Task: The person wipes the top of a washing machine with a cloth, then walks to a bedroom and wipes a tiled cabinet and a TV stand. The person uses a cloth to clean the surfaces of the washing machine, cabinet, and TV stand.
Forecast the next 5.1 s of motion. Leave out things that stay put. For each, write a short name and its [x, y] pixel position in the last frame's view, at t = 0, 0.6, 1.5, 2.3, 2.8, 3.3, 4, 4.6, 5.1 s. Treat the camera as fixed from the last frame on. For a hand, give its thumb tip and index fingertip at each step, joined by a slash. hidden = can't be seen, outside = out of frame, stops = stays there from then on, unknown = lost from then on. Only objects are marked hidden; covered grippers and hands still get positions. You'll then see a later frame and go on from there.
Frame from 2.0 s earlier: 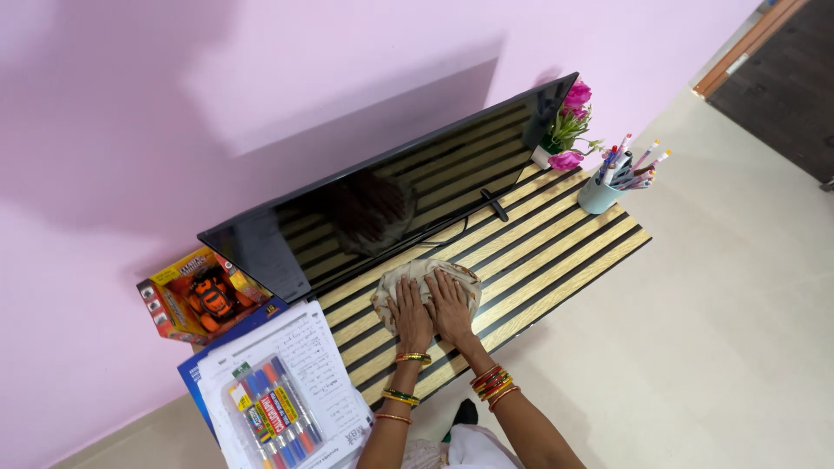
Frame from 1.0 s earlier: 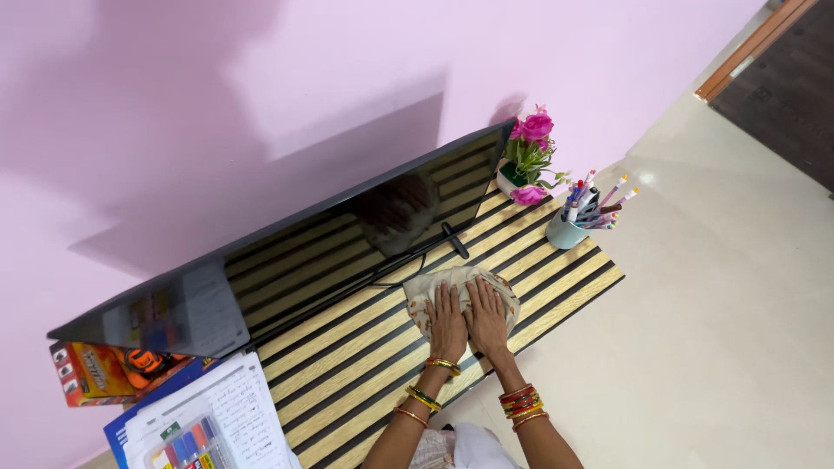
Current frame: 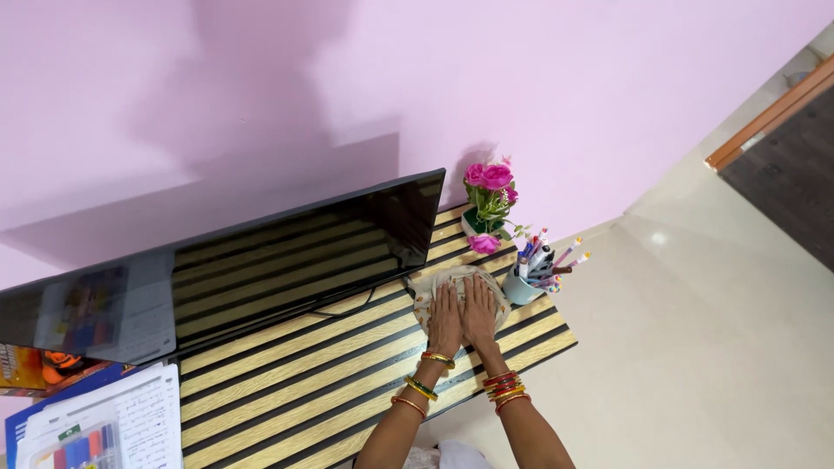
beige patterned cloth: [459, 300] [468, 324] [364, 371] [309, 394] [288, 427] [260, 418] [258, 380] [304, 352] [374, 341]
left hand: [462, 303]/[452, 284] [458, 337]/[455, 313] [329, 397]/[339, 368] [280, 428]/[280, 401] outside/[260, 441] [232, 446]/[222, 415] [240, 396]/[231, 369] [300, 366]/[288, 341] [373, 353]/[359, 328]
right hand: [457, 297]/[468, 272] [461, 325]/[471, 300] [351, 380]/[361, 352] [296, 417]/[299, 387] [271, 466]/[273, 426] [244, 440]/[243, 406] [247, 391]/[246, 362] [304, 363]/[302, 335] [375, 349]/[377, 320]

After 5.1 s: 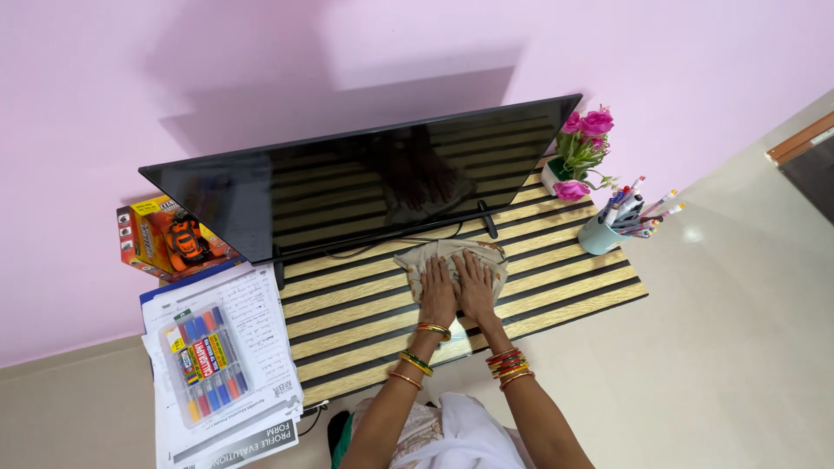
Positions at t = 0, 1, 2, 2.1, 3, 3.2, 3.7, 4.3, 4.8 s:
beige patterned cloth: [452, 272] [404, 339] [429, 339] [445, 335] [548, 305] [560, 299] [596, 280] [596, 285] [533, 300]
left hand: [451, 282]/[440, 258] [382, 366]/[383, 341] [430, 363]/[428, 333] [443, 360]/[445, 330] [544, 328]/[554, 299] [554, 324]/[567, 295] [597, 306]/[604, 278] [580, 316]/[596, 284] [503, 325]/[512, 294]
right hand: [452, 280]/[456, 254] [392, 360]/[397, 333] [440, 359]/[444, 334] [457, 354]/[459, 329] [559, 322]/[570, 300] [571, 318]/[583, 297] [608, 298]/[619, 277] [598, 305]/[609, 283] [518, 314]/[527, 288]

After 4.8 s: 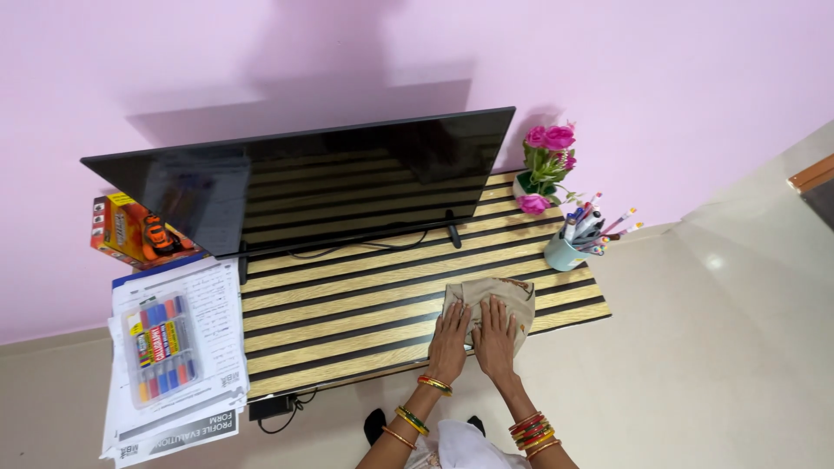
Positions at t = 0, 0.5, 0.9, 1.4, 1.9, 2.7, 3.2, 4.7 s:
beige patterned cloth: [489, 314] [411, 314] [375, 325] [347, 345] [320, 329] [300, 298] [307, 312] [408, 311]
left hand: [456, 337]/[468, 306] [378, 343]/[389, 309] [354, 349]/[350, 321] [331, 373]/[324, 343] [300, 348]/[292, 320] [286, 308]/[279, 282] [295, 332]/[290, 305] [427, 324]/[424, 300]
right hand: [474, 327]/[485, 301] [400, 331]/[408, 304] [363, 347]/[367, 317] [340, 374]/[336, 340] [311, 350]/[304, 318] [294, 318]/[291, 283] [301, 342]/[297, 308] [414, 341]/[424, 307]

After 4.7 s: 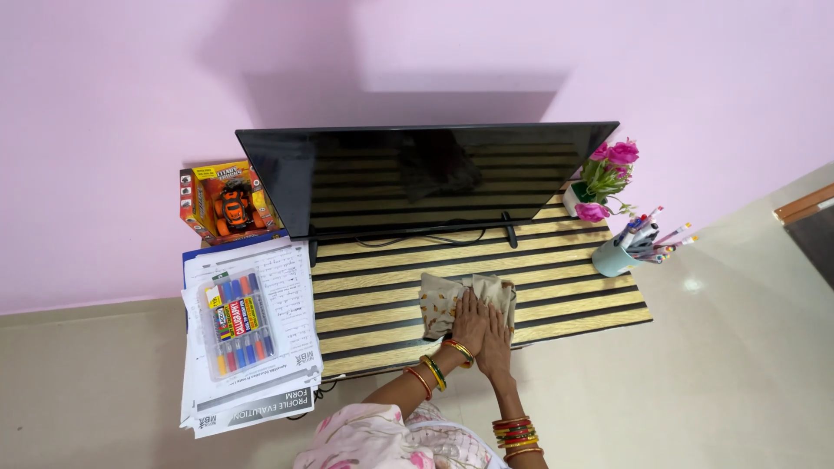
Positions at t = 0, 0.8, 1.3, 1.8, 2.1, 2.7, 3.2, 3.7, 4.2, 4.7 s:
beige patterned cloth: [467, 306] [475, 304] [487, 300] [508, 291] [514, 284] [532, 270] [540, 261] [547, 285] [522, 294] [455, 288]
left hand: [484, 319]/[481, 296] [492, 318]/[489, 296] [502, 312]/[501, 291] [520, 301]/[521, 279] [526, 293]/[526, 271] [542, 278]/[543, 258] [548, 272]/[548, 251] [554, 302]/[551, 280] [519, 308]/[510, 288] [446, 300]/[439, 279]
right hand: [473, 335]/[485, 303] [481, 334]/[491, 304] [498, 326]/[507, 295] [516, 316]/[527, 284] [525, 311]/[533, 277] [547, 293]/[550, 262] [552, 283]/[555, 254] [557, 310]/[558, 280] [523, 319]/[520, 289] [455, 312]/[449, 280]

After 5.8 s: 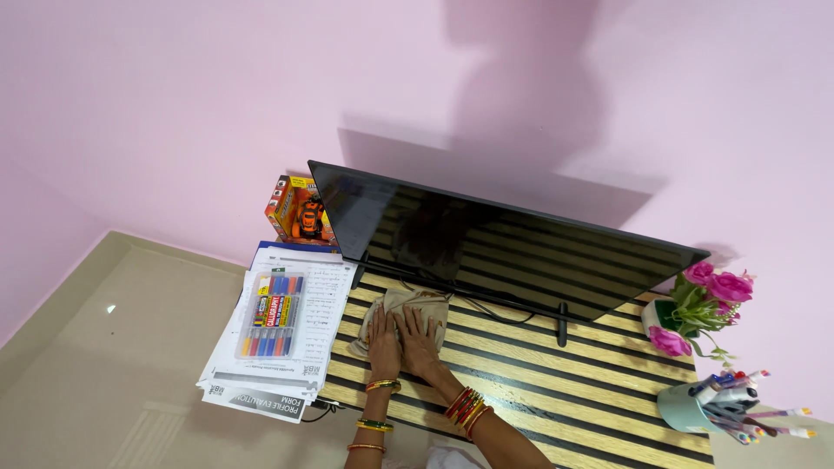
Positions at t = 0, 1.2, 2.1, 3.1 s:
beige patterned cloth: [403, 319] [408, 348] [519, 387] outside
left hand: [388, 334]/[387, 308] [404, 361]/[408, 338] [517, 403]/[527, 380] outside
right hand: [399, 348]/[397, 312] [409, 377]/[413, 343] [522, 419]/[536, 389] outside

